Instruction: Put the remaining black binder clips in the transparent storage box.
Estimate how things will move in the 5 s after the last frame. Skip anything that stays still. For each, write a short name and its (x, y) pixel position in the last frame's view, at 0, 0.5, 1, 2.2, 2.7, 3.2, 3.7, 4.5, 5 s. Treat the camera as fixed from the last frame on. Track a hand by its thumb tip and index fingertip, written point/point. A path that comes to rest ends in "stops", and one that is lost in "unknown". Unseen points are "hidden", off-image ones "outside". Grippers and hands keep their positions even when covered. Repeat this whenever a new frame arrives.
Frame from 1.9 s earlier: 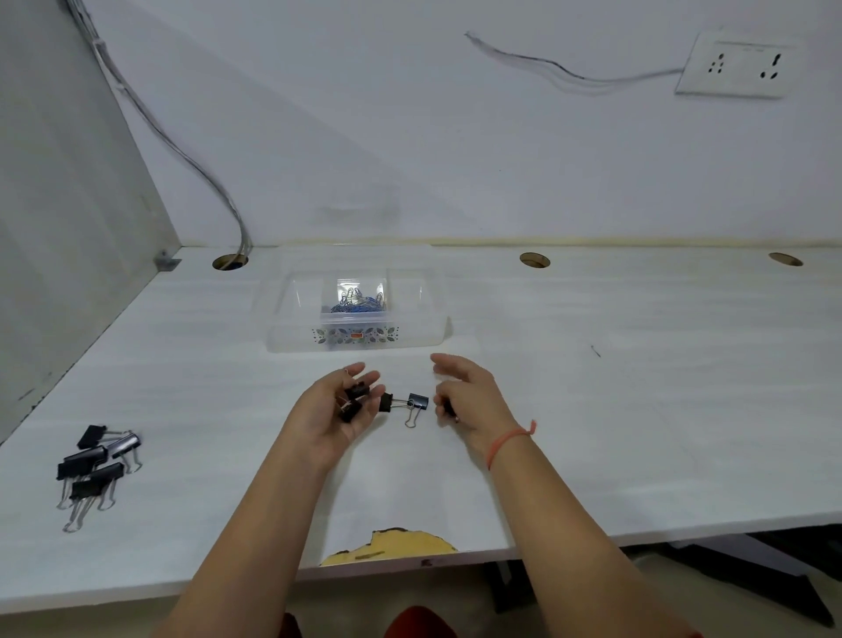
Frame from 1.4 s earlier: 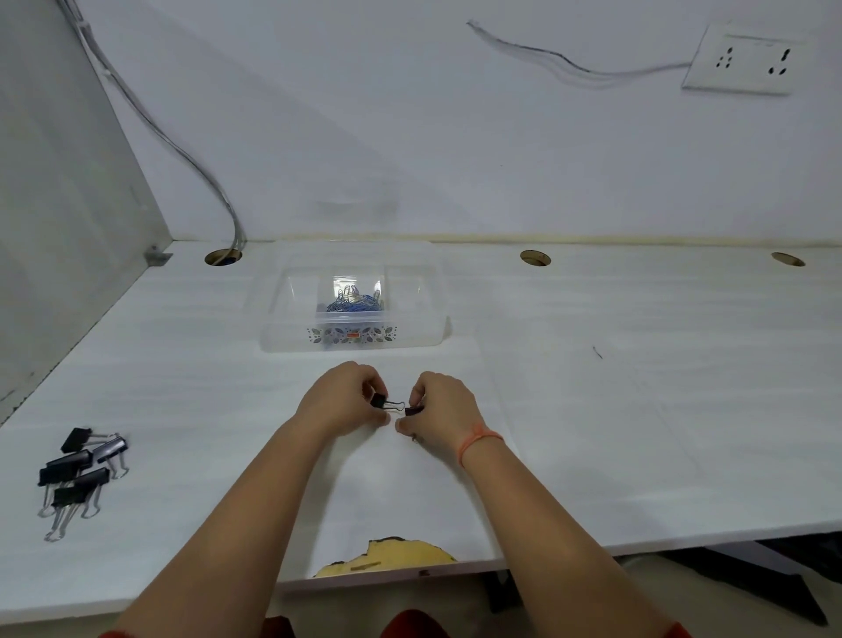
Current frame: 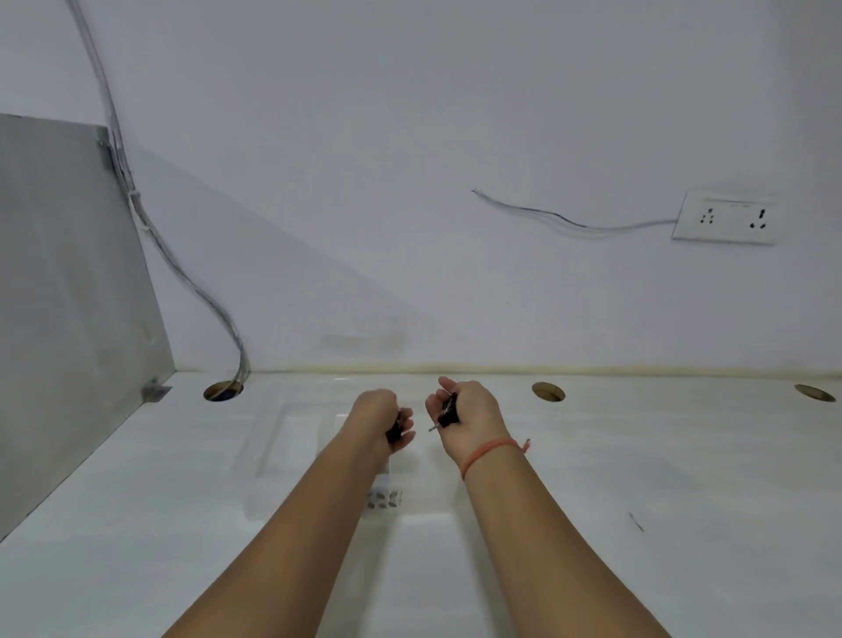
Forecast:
bunch of black binder clips: (395, 431) (397, 453) hidden hidden hidden hidden hidden hidden hidden
bunch of black binder clips: (449, 412) (421, 490) stops
bunch of black binder clips: outside outside outside outside outside outside outside outside (231, 573)
bunch of black binder clips: outside outside outside outside outside outside (201, 603) (171, 619) (382, 509)
left hand: (395, 403)/(404, 405) (391, 393)/(406, 397) (229, 538)/(242, 535) outside/(126, 630) outside outside outside outside (256, 515)/(250, 530)
right hand: (452, 398)/(436, 382) (437, 398)/(433, 393) (294, 516)/(283, 514) outside outside outside/(226, 630) (213, 555)/(180, 591) (167, 586)/(140, 635) (376, 468)/(360, 471)

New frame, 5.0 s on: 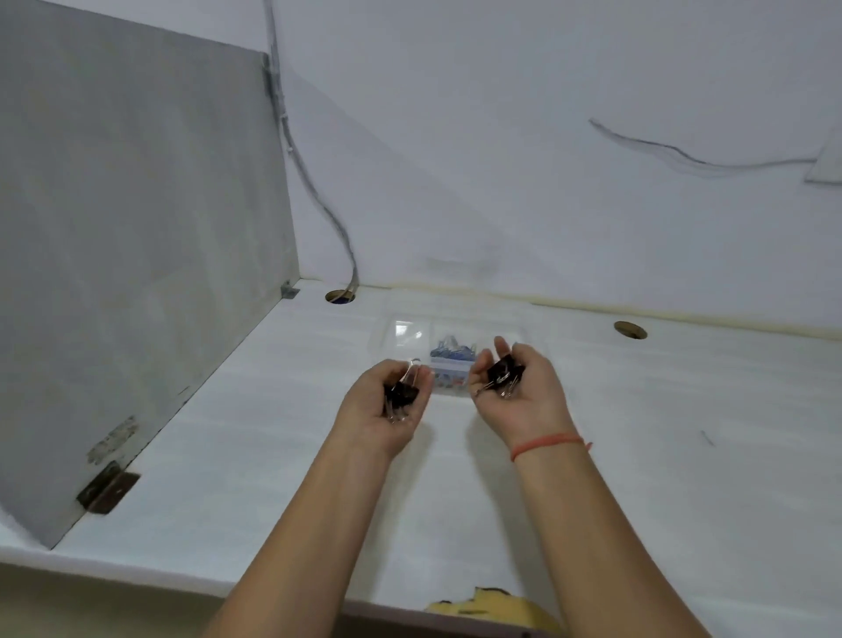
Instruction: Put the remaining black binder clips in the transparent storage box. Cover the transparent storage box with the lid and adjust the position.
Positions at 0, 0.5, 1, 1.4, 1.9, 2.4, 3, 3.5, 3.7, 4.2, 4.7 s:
transparent storage box: (451, 346) (451, 346) (451, 346) (451, 346) (451, 346) (451, 346) (451, 346) (451, 346) (466, 358) (483, 423) (488, 435)
transparent plastic lid: (730, 520) (730, 520) (730, 520) (715, 507) (711, 460) (608, 407) (477, 338) (464, 321) (469, 329) (484, 393) (491, 405)
bunch of black binder clips: (401, 393) (513, 316) (528, 361) (528, 361) (528, 361) hidden hidden hidden hidden hidden hidden
bunch of black binder clips: (504, 375) (545, 317) (545, 342) (545, 364) (545, 364) hidden hidden hidden hidden hidden hidden
left hand: (415, 361)/(416, 366) (496, 289)/(524, 304) (534, 324)/(545, 323) (630, 439)/(635, 444) (585, 452)/(590, 444) (514, 440)/(522, 442) (385, 354)/(386, 343) (380, 334)/(392, 339) (378, 343)/(390, 348) (379, 414)/(380, 396) (377, 381)/(384, 421)
right hand: (502, 344)/(492, 342) (553, 292)/(540, 296) (580, 331)/(580, 328) (646, 567)/(671, 553) (738, 465)/(736, 473) outside (585, 380)/(595, 406) (549, 349)/(549, 368) (553, 355)/(553, 372) (590, 429)/(602, 420) (613, 424)/(608, 451)

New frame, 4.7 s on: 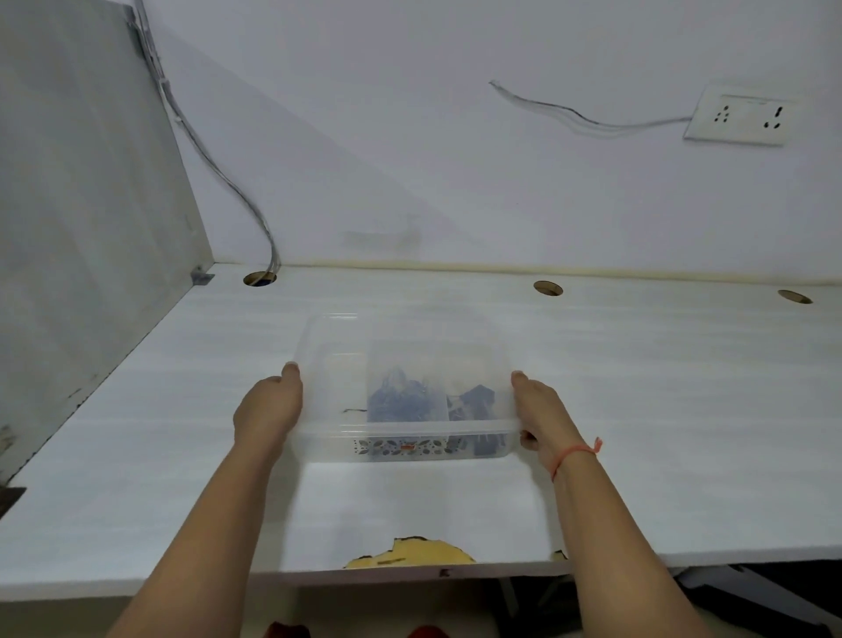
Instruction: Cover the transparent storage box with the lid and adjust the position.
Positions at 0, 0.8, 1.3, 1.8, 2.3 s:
transparent storage box: (405, 401) (405, 404) (400, 396) (399, 360) (401, 304)
transparent plastic lid: (405, 372) (402, 377) (400, 369) (399, 335) (401, 285)
left hand: (284, 361)/(297, 401) (310, 323)/(304, 343) (304, 410)/(278, 371) (332, 402)/(303, 357) (348, 332)/(324, 295)
right hand: (517, 375)/(513, 401) (498, 324)/(491, 347) (518, 395)/(516, 363) (457, 399)/(475, 372) (446, 331)/(459, 314)

